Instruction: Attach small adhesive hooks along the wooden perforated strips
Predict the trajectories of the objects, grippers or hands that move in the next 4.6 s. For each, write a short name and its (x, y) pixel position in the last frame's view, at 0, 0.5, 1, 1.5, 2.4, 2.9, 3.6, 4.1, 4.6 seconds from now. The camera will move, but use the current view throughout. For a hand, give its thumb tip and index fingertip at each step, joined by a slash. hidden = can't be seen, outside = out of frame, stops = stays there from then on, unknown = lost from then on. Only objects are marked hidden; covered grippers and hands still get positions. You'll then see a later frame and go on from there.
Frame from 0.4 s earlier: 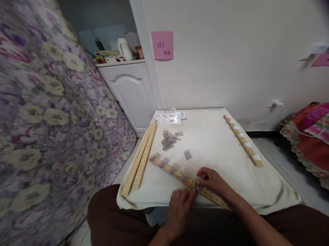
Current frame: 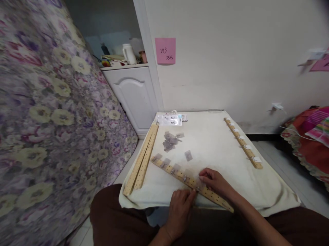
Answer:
perforated wooden strip with a row of clear hooks: (190, 182) (191, 183) (191, 182) (191, 179) (187, 175) stops
clear adhesive hook: (198, 187) (199, 187) (199, 185) (198, 181) stops
clear adhesive hook: (188, 156) (188, 156) (188, 156) (188, 156) (187, 157) (200, 165) (200, 186) (202, 183) (205, 183)
left hand: (189, 204)/(197, 191) (188, 206)/(195, 195) (190, 204)/(195, 196) (190, 204)/(195, 196) (190, 201)/(193, 198) (186, 203)/(193, 197) (198, 180)/(196, 180) (202, 183)/(205, 178) (208, 185)/(207, 177)
right hand: (201, 178)/(202, 179) (213, 202)/(213, 192) (212, 198)/(213, 195) (207, 193)/(209, 191) (189, 154)/(189, 155) (208, 172)/(205, 171) (208, 191)/(204, 189) (208, 183)/(206, 183) (212, 185)/(209, 182)

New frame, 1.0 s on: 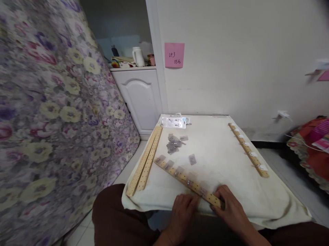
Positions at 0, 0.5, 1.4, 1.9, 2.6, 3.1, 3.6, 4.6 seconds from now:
perforated wooden strip with a row of clear hooks: (194, 187) (195, 183) (190, 179) stops
clear adhesive hook: (192, 159) (192, 159) (191, 160) (206, 170) (206, 192) (208, 189) (211, 188) (216, 193)
left hand: (193, 209)/(199, 201) (194, 209)/(198, 202) (193, 207)/(196, 203) (189, 208)/(198, 202) (204, 185)/(201, 184) (208, 188)/(211, 183) (214, 191)/(213, 182) (209, 214)/(217, 211)
right hand: (216, 205)/(218, 202) (211, 200)/(213, 197) (193, 158)/(193, 159) (214, 177)/(210, 176) (214, 197)/(210, 195) (214, 189)/(212, 188) (218, 191)/(215, 188) (221, 191)/(218, 186)

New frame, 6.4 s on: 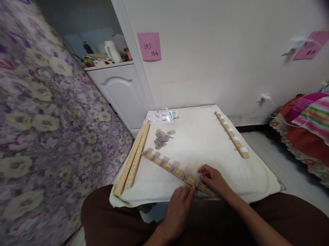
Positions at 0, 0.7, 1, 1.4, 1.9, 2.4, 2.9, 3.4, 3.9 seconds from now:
perforated wooden strip with a row of clear hooks: (177, 172) (177, 172) (177, 172) (177, 172) (177, 172) (177, 172) (177, 172) (174, 172) (171, 180)
clear adhesive hook: (186, 175) (186, 175) (186, 175) (186, 175) (186, 175) (186, 175) (186, 175) (184, 174) (179, 181)
clear adhesive hook: (197, 182) (197, 182) (197, 182) (197, 182) (197, 183) (197, 184) (197, 182) (196, 182) (192, 192)
left hand: (191, 202)/(197, 187) (191, 201)/(196, 187) (191, 200)/(197, 186) (191, 200)/(197, 187) (191, 200)/(196, 187) (191, 200)/(196, 188) (189, 201)/(195, 188) (177, 210)/(186, 198) (176, 211)/(182, 204)
right hand: (203, 178)/(200, 174) (202, 176)/(199, 175) (199, 179)/(198, 174) (199, 179)/(198, 175) (198, 180)/(198, 174) (197, 181)/(197, 174) (210, 185)/(210, 181) (211, 198)/(210, 194) (200, 204)/(201, 205)

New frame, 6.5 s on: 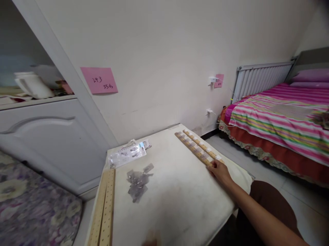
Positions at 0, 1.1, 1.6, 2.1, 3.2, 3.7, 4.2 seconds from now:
bare perforated wooden strip: (108, 208) (108, 208) (108, 208) (108, 208) outside (119, 244) (180, 233)
right hand: (208, 166)/(211, 167) (191, 211)/(189, 205) (190, 217)/(188, 212) (176, 239)/(175, 235) outside outside (221, 240)/(211, 241)

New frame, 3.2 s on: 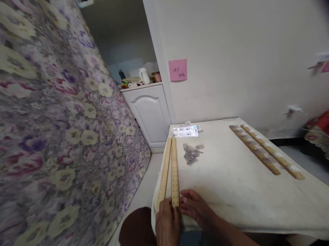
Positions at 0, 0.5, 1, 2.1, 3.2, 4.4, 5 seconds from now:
bare perforated wooden strip: (175, 172) (181, 173) (224, 194) (231, 187) (229, 187) (232, 189) (232, 189)
clear adhesive hook: hidden hidden hidden hidden hidden (187, 169) (184, 177)
left hand: (174, 208)/(174, 201) (183, 206)/(182, 201) (181, 200)/(179, 190) (181, 183)/(179, 173) (180, 182)/(179, 174) (180, 179)/(179, 175) (180, 180)/(182, 178)
right hand: (184, 198)/(182, 195) (185, 199)/(186, 199) (273, 220)/(257, 217) (277, 200)/(270, 190) (215, 189)/(212, 184) (193, 172)/(193, 174) (191, 175)/(188, 179)

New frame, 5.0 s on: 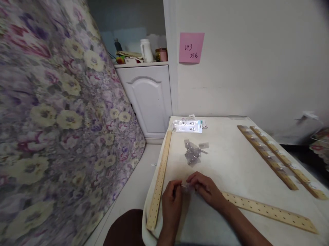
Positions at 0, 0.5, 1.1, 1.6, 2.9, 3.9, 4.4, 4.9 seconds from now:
left hand: (180, 186)/(183, 183) (180, 187)/(180, 178) (183, 187)/(180, 180) (180, 191)/(176, 183) (181, 203)/(185, 187) (181, 205)/(186, 189) (181, 206)/(187, 190) (181, 203)/(184, 189)
right hand: (196, 184)/(192, 188) (195, 186)/(189, 183) (191, 184)/(187, 178) (189, 176)/(183, 175) (187, 176)/(181, 173) (189, 184)/(182, 174) (189, 184)/(182, 175) (213, 194)/(208, 181)

